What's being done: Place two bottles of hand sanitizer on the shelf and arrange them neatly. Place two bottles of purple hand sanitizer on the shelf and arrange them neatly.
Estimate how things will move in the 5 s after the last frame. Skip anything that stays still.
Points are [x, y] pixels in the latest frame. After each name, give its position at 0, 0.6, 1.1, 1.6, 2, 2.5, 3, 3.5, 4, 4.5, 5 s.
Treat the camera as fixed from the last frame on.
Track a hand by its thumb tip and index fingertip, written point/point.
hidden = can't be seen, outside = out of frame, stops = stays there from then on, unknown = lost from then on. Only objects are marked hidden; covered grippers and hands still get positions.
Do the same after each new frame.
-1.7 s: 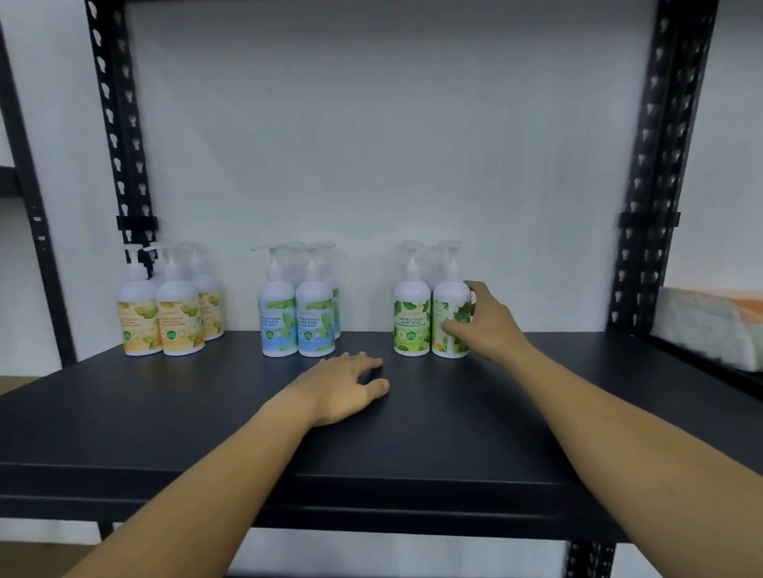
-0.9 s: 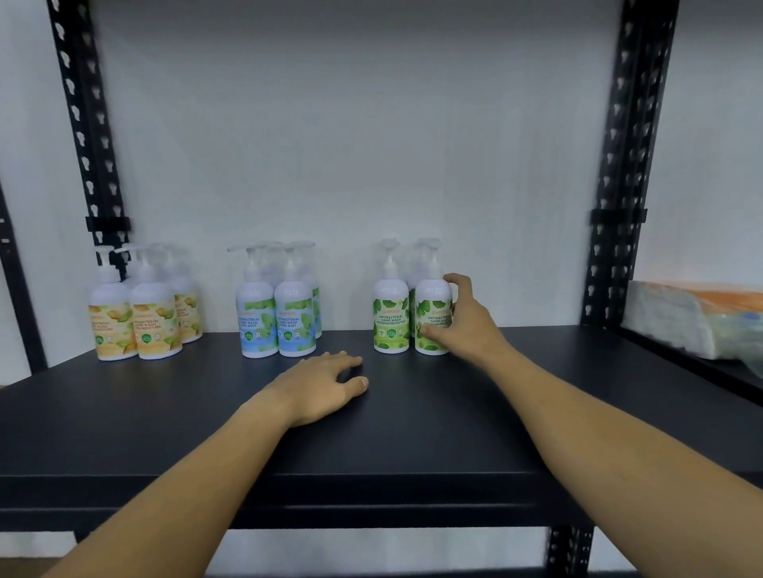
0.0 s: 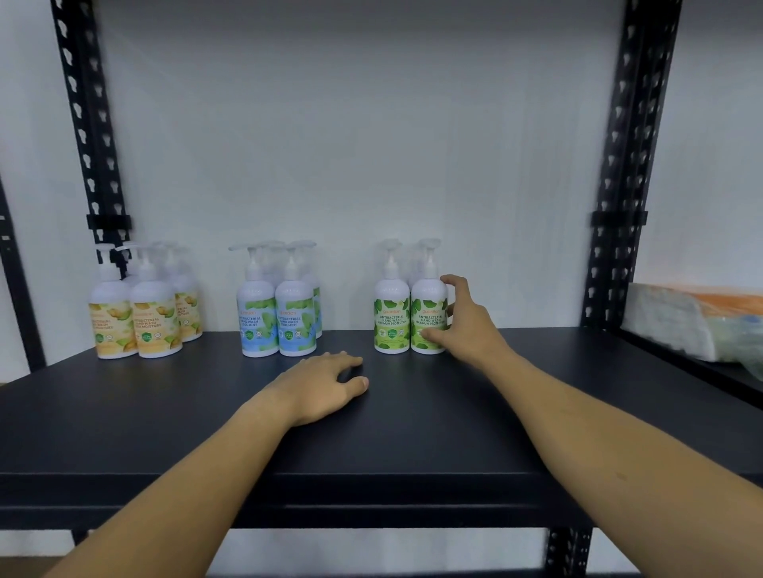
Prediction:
left hand: [366, 379]/[363, 353] [366, 380]/[363, 354] [344, 367]/[343, 353] [252, 389]/[254, 369] outside outside outside outside outside outside outside
right hand: [426, 331]/[439, 282] [425, 332]/[437, 283] [421, 331]/[446, 288] [377, 371]/[396, 366] [69, 492]/[114, 438] outside outside outside outside outside outside

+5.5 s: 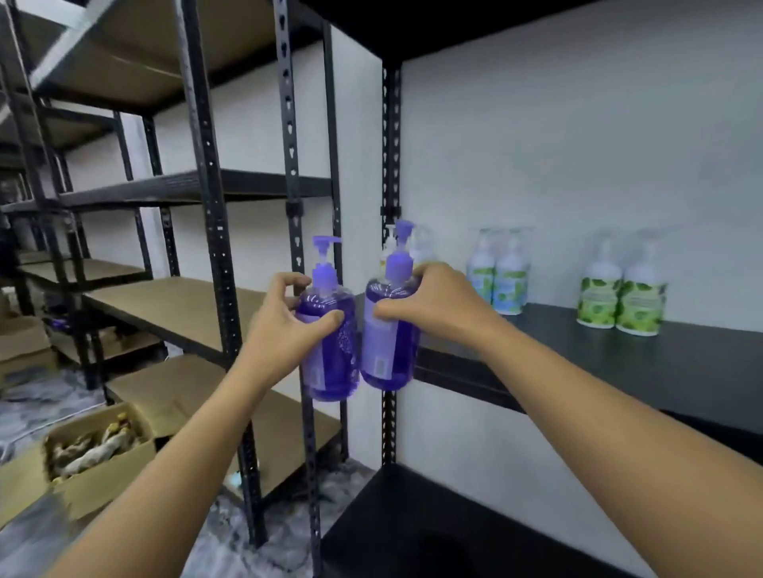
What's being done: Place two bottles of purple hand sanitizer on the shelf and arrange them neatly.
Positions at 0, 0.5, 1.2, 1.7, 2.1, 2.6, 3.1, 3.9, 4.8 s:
purple pump bottle of sanitizer: [328, 341] [520, 240] [703, 241] [757, 264] [757, 271] outside outside outside outside
purple pump bottle of sanitizer: [390, 331] [595, 242] outside outside outside outside stops
left hand: [338, 320]/[311, 286] [535, 208]/[504, 182] [742, 203]/[698, 178] outside/[750, 201] outside/[751, 207] outside outside outside outside
right hand: [376, 314]/[398, 314] [575, 207]/[602, 192] outside outside outside outside outside outside outside

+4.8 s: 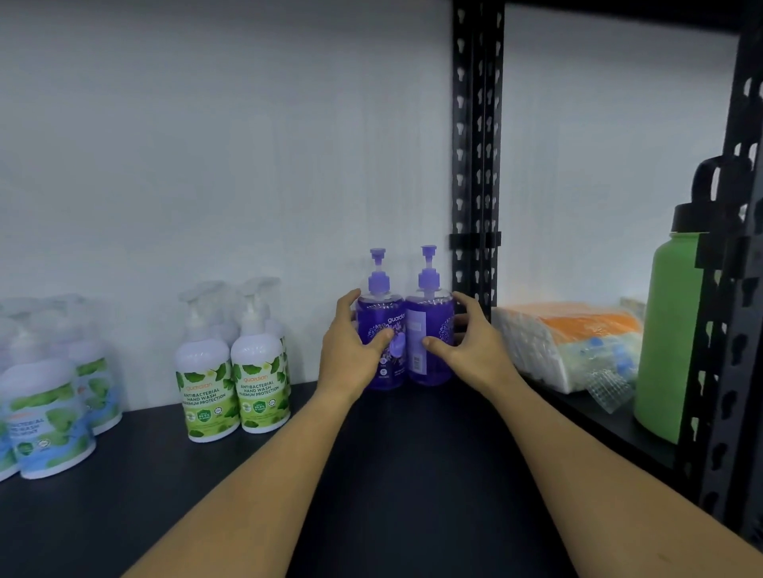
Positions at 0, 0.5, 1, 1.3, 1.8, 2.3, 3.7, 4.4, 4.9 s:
purple pump bottle of sanitizer: [381, 340] [381, 339] [381, 339] [381, 339] [381, 339] [384, 337] [399, 334] [387, 325] [387, 325]
left hand: [390, 327]/[361, 288] [396, 338]/[360, 291] [405, 335]/[369, 289] [403, 334]/[369, 288] [401, 348]/[362, 289] [403, 349]/[365, 289] [400, 351]/[362, 290] [408, 428]/[390, 408] outside
right hand: [422, 338]/[450, 291] [421, 334]/[453, 285] [421, 335]/[449, 283] [417, 336]/[446, 284] [429, 345]/[460, 284] [430, 349]/[459, 285] [423, 359]/[461, 287] [448, 434]/[468, 401] outside

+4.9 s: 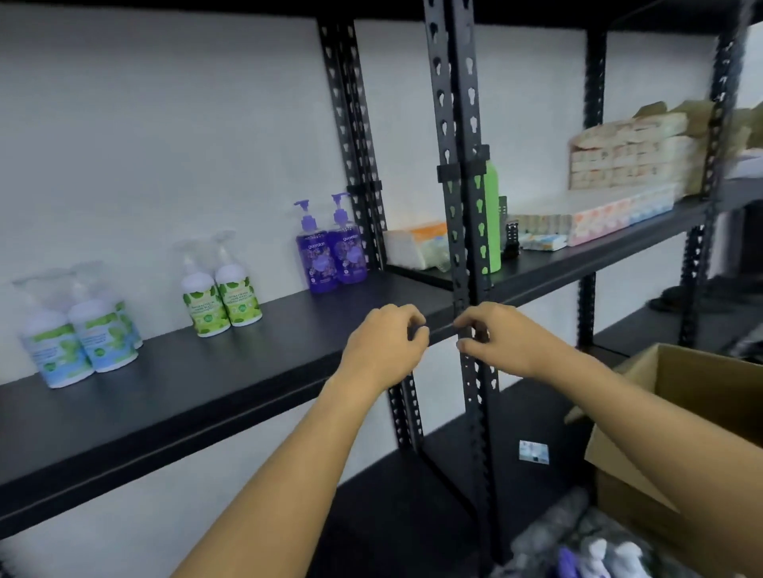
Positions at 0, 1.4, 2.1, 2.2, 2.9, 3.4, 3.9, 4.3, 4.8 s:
purple pump bottle of sanitizer: hidden outside outside outside [528, 563] [515, 467] [457, 330] [356, 250] [302, 235]
purple pump bottle of sanitizer: hidden outside outside outside [561, 521] [558, 425] [517, 297] [436, 235] [374, 240]
left hand: [426, 329]/[426, 327] outside outside outside outside/[528, 556] [529, 474]/[507, 432] [461, 307]/[431, 276] [356, 213]/[331, 193] [304, 205]/[282, 187]
right hand: [462, 346]/[460, 331] outside/[570, 545] outside/[544, 565] outside/[542, 567] [563, 546]/[570, 518] [557, 426]/[558, 391] [507, 276]/[521, 239] [421, 204]/[441, 174] [359, 217]/[374, 196]

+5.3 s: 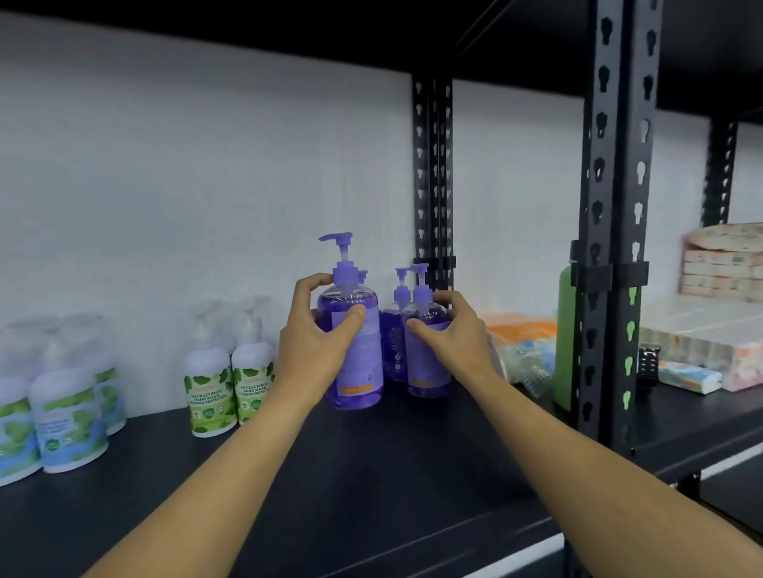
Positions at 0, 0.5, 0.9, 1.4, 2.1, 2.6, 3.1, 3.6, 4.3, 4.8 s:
purple pump bottle of sanitizer: [352, 346] [352, 351] [371, 349] [372, 359] [366, 364] [370, 362] [373, 361] stops
left hand: [362, 307]/[337, 280] [362, 315]/[338, 288] [387, 317]/[358, 291] [390, 334]/[361, 311] [391, 371]/[338, 319] [393, 382]/[342, 326] [396, 384]/[344, 326] [397, 383]/[361, 322] stops
right hand: [412, 318]/[432, 294] [408, 327]/[428, 302] [433, 331]/[439, 309] [423, 345]/[440, 308] [415, 354]/[439, 306] [416, 356]/[438, 306] [416, 355]/[439, 306] [416, 354]/[438, 306] [420, 362]/[440, 307] [409, 364]/[437, 308]

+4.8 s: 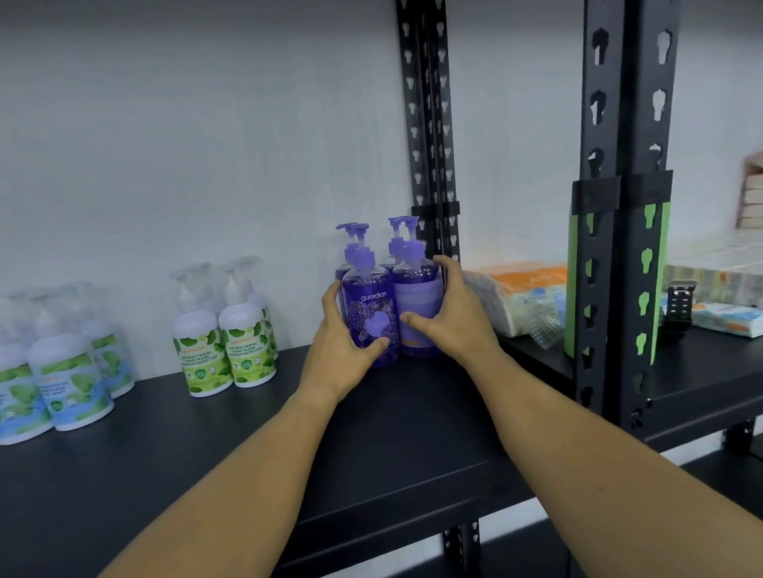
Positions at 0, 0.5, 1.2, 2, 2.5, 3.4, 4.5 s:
left hand: [390, 338]/[343, 278] [374, 368]/[334, 350] stops

